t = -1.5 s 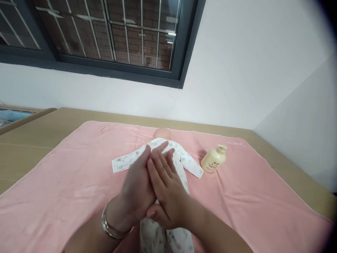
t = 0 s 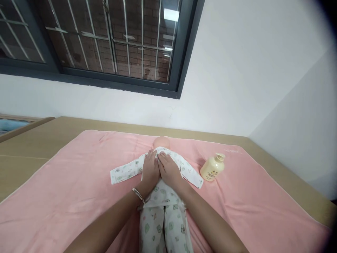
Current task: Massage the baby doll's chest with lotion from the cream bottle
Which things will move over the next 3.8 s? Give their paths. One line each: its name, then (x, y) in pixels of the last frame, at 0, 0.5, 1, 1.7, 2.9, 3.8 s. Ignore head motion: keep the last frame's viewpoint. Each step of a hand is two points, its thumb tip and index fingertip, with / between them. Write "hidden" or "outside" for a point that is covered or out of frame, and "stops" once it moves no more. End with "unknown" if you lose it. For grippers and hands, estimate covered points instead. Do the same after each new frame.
left hand: (156, 159)/(157, 152) (151, 162)/(149, 152) (153, 163)/(152, 153) (156, 163)/(155, 151) (159, 161)/(158, 155) (160, 161)/(157, 153)
right hand: (161, 163)/(157, 156) (156, 172)/(152, 159) (156, 171)/(152, 160) (163, 161)/(167, 152) (164, 162)/(167, 155) (164, 162)/(167, 152)

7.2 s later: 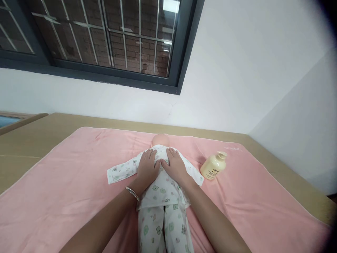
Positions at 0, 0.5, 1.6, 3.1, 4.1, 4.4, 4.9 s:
left hand: (158, 160)/(157, 151) (157, 160)/(156, 152) (156, 159)/(155, 151) (157, 159)/(157, 152) (157, 159)/(157, 151) (158, 160)/(160, 157) (159, 160)/(159, 154)

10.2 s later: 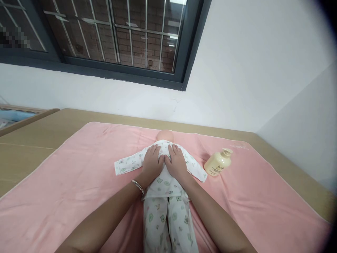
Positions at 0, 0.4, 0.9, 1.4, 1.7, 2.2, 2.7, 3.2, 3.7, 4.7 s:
left hand: (161, 155)/(161, 147) (161, 155)/(161, 147) (161, 155)/(161, 147) (162, 155)/(161, 146) (161, 155)/(162, 147) (161, 155)/(162, 147) (162, 156)/(161, 152) (163, 156)/(164, 153) (162, 156)/(161, 147) (161, 155)/(161, 146)

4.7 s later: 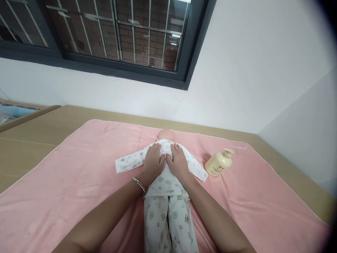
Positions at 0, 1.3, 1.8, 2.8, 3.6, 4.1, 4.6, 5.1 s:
left hand: (162, 154)/(162, 145) (164, 155)/(166, 152) (163, 154)/(164, 149) (163, 155)/(162, 146) (160, 154)/(159, 144) (160, 153)/(158, 144) (176, 138)/(181, 134) (205, 138)/(212, 143)

